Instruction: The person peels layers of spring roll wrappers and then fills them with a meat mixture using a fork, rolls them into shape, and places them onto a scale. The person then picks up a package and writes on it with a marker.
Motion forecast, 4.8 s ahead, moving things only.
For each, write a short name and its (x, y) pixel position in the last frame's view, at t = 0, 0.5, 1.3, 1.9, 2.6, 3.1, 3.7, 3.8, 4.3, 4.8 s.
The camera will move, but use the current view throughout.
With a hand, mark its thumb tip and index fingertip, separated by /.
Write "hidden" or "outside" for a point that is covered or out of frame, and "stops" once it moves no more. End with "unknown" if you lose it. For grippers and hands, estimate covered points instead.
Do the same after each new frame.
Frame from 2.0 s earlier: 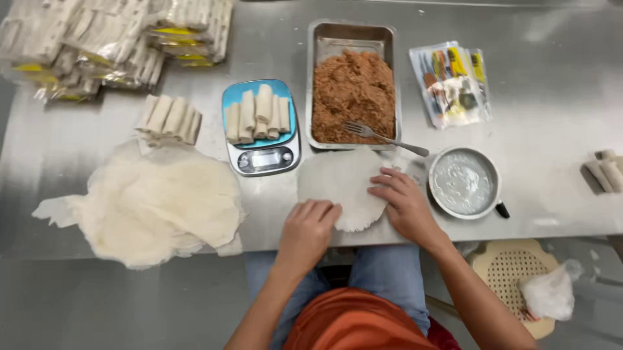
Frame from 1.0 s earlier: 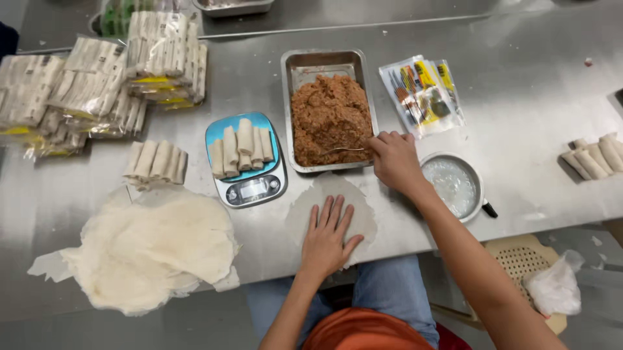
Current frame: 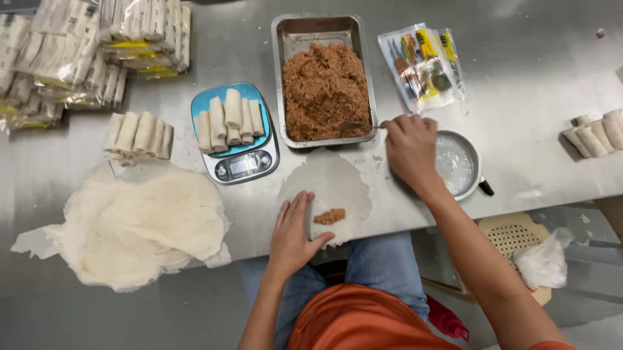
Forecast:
metal fork: (372, 126) (388, 186) (361, 131) stops
thin spring roll wrapper: (325, 196) (322, 193) (326, 183) (329, 177) (330, 183) (331, 186) (331, 173) (332, 177) (335, 188) (329, 182)
left hand: (335, 242)/(306, 196) (331, 244)/(334, 242) (338, 220)/(344, 204) (322, 213)/(332, 189) (329, 213)/(334, 204) (325, 218)/(335, 206) (328, 189)/(330, 182) (321, 201)/(328, 191) (323, 211)/(329, 200) (328, 205)/(332, 190)
right hand: (392, 134)/(385, 132) (402, 192)/(398, 190) (349, 216)/(338, 200) (345, 210)/(332, 203) (342, 212)/(341, 205) (346, 212)/(342, 203) (344, 189)/(340, 181) (345, 198)/(343, 188) (399, 193)/(421, 175) (331, 198)/(327, 168)

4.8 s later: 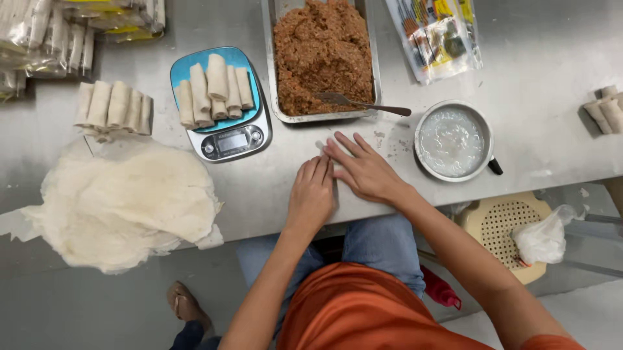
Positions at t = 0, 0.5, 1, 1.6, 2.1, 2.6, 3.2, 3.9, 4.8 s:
thin spring roll wrapper: (328, 161) (334, 164) (333, 145) (178, 87) (184, 89) stops
thin spring roll wrapper: hidden hidden hidden hidden (159, 193) (164, 184) (330, 159) (313, 161) (155, 187)
bunch of printed plastic packages: hidden hidden hidden hidden hidden hidden hidden (424, 24) outside
left hand: (327, 185)/(332, 168) (321, 174)/(325, 167) (327, 159)/(332, 153) (189, 101)/(175, 99) (186, 211)/(186, 207) (184, 192)/(189, 194) (277, 196)/(291, 182) (323, 188)/(324, 180) (313, 127)/(278, 69)
right hand: (331, 178)/(326, 145) (344, 173)/(345, 167) (340, 158)/(334, 154) (320, 164)/(313, 154) (323, 168)/(315, 160) (293, 209)/(289, 173) (347, 213)/(340, 199) (434, 26)/(434, 28) (410, 19)/(410, 17)

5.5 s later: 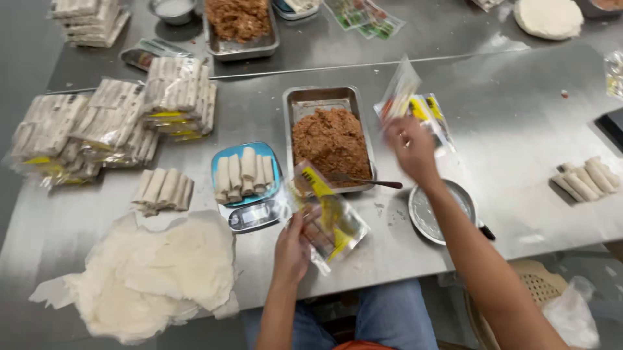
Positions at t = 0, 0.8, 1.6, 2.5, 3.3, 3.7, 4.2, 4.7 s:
bunch of printed plastic packages: (324, 216) (311, 254) (316, 258) (316, 253) (316, 257) (312, 264) (334, 249) (331, 240)
left hand: (301, 218)/(313, 210) (297, 257)/(296, 251) (302, 256)/(306, 257) (307, 251)/(308, 245) (303, 254)/(307, 250) (312, 258)/(311, 251) (294, 262)/(309, 248) (300, 249)/(301, 238)
right hand: (392, 139)/(389, 138) (415, 140)/(413, 143) (407, 142)/(414, 147) (400, 143)/(407, 144) (414, 159)/(411, 161) (317, 289)/(325, 278) (369, 251)/(360, 245) (366, 241)/(359, 240)

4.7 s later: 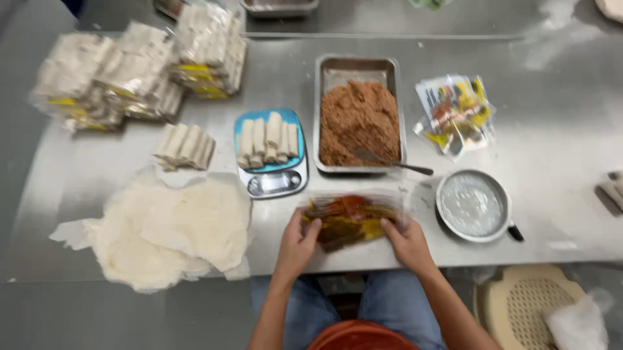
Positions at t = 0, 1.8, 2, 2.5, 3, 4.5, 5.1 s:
black and white marker: (514, 232) (436, 229) (317, 279) (308, 256) (247, 230) (310, 224) (325, 230)
left hand: (318, 224)/(319, 213) (371, 306)/(368, 290) (359, 288)/(352, 288) (327, 245)/(329, 274) (247, 216)/(265, 235) (323, 216)/(318, 230) (340, 222)/(334, 239)
right hand: (385, 224)/(378, 223) (443, 245)/(430, 244) (354, 286)/(351, 291) (333, 289)/(346, 291) (344, 280)/(357, 285) (345, 227)/(347, 215) (349, 221)/(347, 215)

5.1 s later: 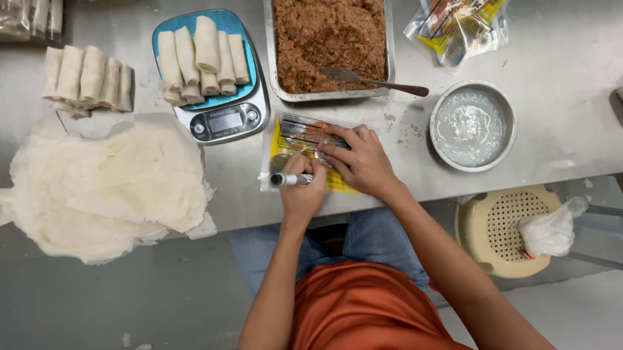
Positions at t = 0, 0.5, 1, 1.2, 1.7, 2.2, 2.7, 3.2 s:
printed yellow plastic package: (313, 153) (313, 153) (313, 153) (313, 153) (313, 153) (313, 153) (314, 155) (538, 91)
black and white marker: (296, 179) (294, 177) (231, 184) (233, 183) (293, 186) (298, 180) (205, 193) (215, 190)
left hand: (315, 164)/(308, 185) (315, 167)/(309, 183) (255, 162)/(251, 184) (253, 164)/(252, 184) (313, 166)/(308, 186) (320, 166)/(313, 185) (236, 174)/(226, 196) (238, 168)/(235, 189)
right hand: (326, 161)/(323, 153) (326, 161)/(324, 154) (323, 163)/(323, 155) (324, 162)/(323, 154) (325, 162)/(322, 153) (325, 161)/(323, 153) (331, 158)/(329, 153) (554, 102)/(549, 105)

